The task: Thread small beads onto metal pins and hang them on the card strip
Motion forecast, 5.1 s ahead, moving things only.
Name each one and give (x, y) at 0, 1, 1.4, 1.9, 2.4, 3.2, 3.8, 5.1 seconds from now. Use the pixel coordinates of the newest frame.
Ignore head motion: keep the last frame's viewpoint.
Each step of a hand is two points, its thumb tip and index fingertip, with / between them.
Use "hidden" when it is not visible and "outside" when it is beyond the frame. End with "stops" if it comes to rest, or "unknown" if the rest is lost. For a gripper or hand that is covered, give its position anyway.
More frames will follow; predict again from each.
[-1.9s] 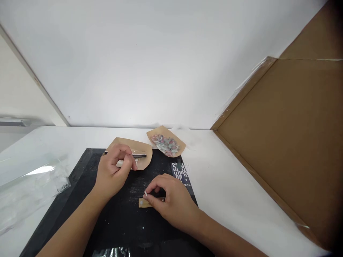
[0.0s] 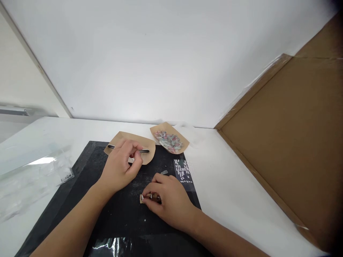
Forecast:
tan card strip: (153, 198) (152, 197) (159, 197) (161, 196) (162, 196) (170, 196) (170, 196) (161, 196)
left hand: (137, 152)/(141, 150) (142, 161)/(147, 159) (159, 188)/(157, 179) (161, 203)/(159, 193) (160, 202)/(161, 193) (167, 195)/(166, 197) (167, 193)/(164, 197) (169, 187)/(170, 183)
right hand: (145, 199)/(143, 196) (148, 204)/(146, 194) (168, 202)/(165, 193) (177, 195)/(174, 190) (177, 202)/(172, 187) (173, 179)/(172, 179) (168, 176)/(168, 178) (173, 177)/(174, 176)

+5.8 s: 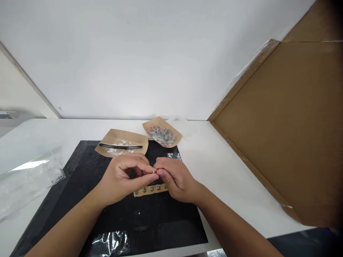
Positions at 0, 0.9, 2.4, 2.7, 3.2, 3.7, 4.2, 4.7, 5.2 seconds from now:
small metal pin: (155, 172) (153, 175) (157, 174) (156, 177) (155, 174) (155, 176) (153, 180) (150, 174) (150, 168)
left hand: (155, 176)/(156, 175) (152, 179)/(153, 179) (154, 176)/(154, 177) (152, 177)/(154, 178) (151, 174)/(155, 176) (152, 175)/(154, 175) (150, 178)/(149, 182) (147, 170)/(146, 177) (147, 163)/(147, 169)
right hand: (158, 171)/(155, 178) (158, 173)/(160, 183) (159, 168)/(162, 182) (158, 170)/(161, 184) (159, 167)/(160, 182) (157, 170)/(156, 180) (158, 180)/(154, 182) (151, 176)/(150, 175) (153, 172)/(150, 169)

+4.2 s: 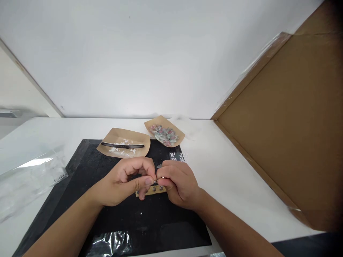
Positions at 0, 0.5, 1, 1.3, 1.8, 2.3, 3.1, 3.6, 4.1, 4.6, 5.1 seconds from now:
small metal pin: (156, 181) (152, 175) (153, 168) (154, 167) (153, 168) (152, 170) (157, 159) stops
left hand: (152, 179)/(152, 183) (149, 171)/(148, 178) (149, 164)/(149, 169) (150, 162)/(152, 165) (149, 163)/(150, 165) (146, 154)/(145, 151) (142, 150)/(142, 146) (125, 142)/(127, 140) (128, 143)/(127, 144) (126, 141)/(128, 140) (126, 142)/(127, 141)
right hand: (160, 181)/(157, 183) (154, 177)/(153, 176) (155, 172)/(152, 170) (156, 171)/(153, 168) (155, 172)/(154, 170) (156, 170)/(152, 169) (161, 160)/(159, 160) stops

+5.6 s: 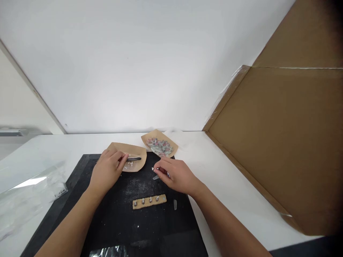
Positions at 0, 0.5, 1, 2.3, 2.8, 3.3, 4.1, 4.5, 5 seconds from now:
small metal pin: (153, 168) (154, 169) (156, 168) (155, 171) (164, 199) (165, 197) (165, 197) (165, 198) (163, 195)
left hand: (128, 156)/(126, 161) (129, 157)/(128, 158) (124, 155)/(126, 154) (127, 155)/(127, 158) (126, 154)/(127, 154) (127, 155)/(127, 155) (154, 207)/(156, 196) (154, 205)/(154, 197) (154, 202)/(153, 195)
right hand: (157, 170)/(156, 170) (158, 170)/(156, 171) (161, 171)/(156, 170) (160, 174)/(157, 174) (166, 204)/(167, 201) (165, 204)/(167, 197) (163, 204)/(167, 198) (163, 205)/(167, 199) (172, 164)/(173, 166)

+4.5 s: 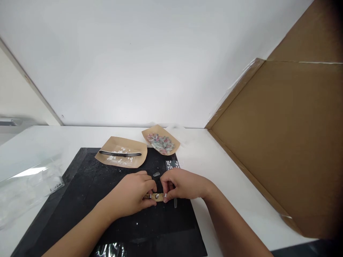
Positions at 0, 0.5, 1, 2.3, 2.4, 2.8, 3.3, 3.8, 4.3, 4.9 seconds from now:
clear sheet with white tabs: (173, 165) (173, 165) (176, 174) (174, 174) (175, 174) (177, 174) (177, 174) (177, 174) (177, 174) (177, 171)
left hand: (154, 202)/(154, 195) (153, 200)/(153, 192) (157, 203)/(153, 195) (136, 185)/(141, 184) (137, 188)/(142, 186) (138, 187)/(141, 186) (138, 188)/(142, 187) (139, 191)/(143, 189) stops
right hand: (163, 204)/(168, 197) (174, 162)/(174, 164) (177, 172)/(177, 167) (177, 172)/(178, 170) (177, 171)/(178, 169) (180, 171)/(179, 165) (188, 168)/(191, 167) (187, 167)/(188, 166) (188, 167)/(188, 167) (188, 164)/(187, 163)

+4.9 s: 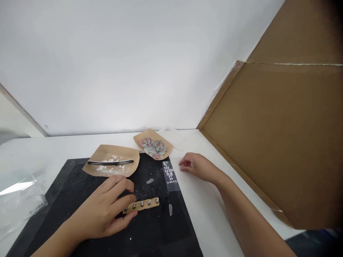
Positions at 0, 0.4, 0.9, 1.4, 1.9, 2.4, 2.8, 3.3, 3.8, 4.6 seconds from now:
left hand: (131, 206)/(135, 202) (131, 207)/(136, 202) (132, 208)/(136, 203) (131, 211)/(136, 204) (131, 213)/(136, 206) (132, 215)/(136, 205) (133, 217)/(136, 207) (133, 218)/(137, 206) stops
right hand: (181, 167)/(181, 167) (182, 166)/(183, 168) (179, 165)/(180, 167) (178, 164)/(181, 163) (171, 170)/(171, 170) (171, 174)/(169, 173) (175, 176)/(174, 175) stops

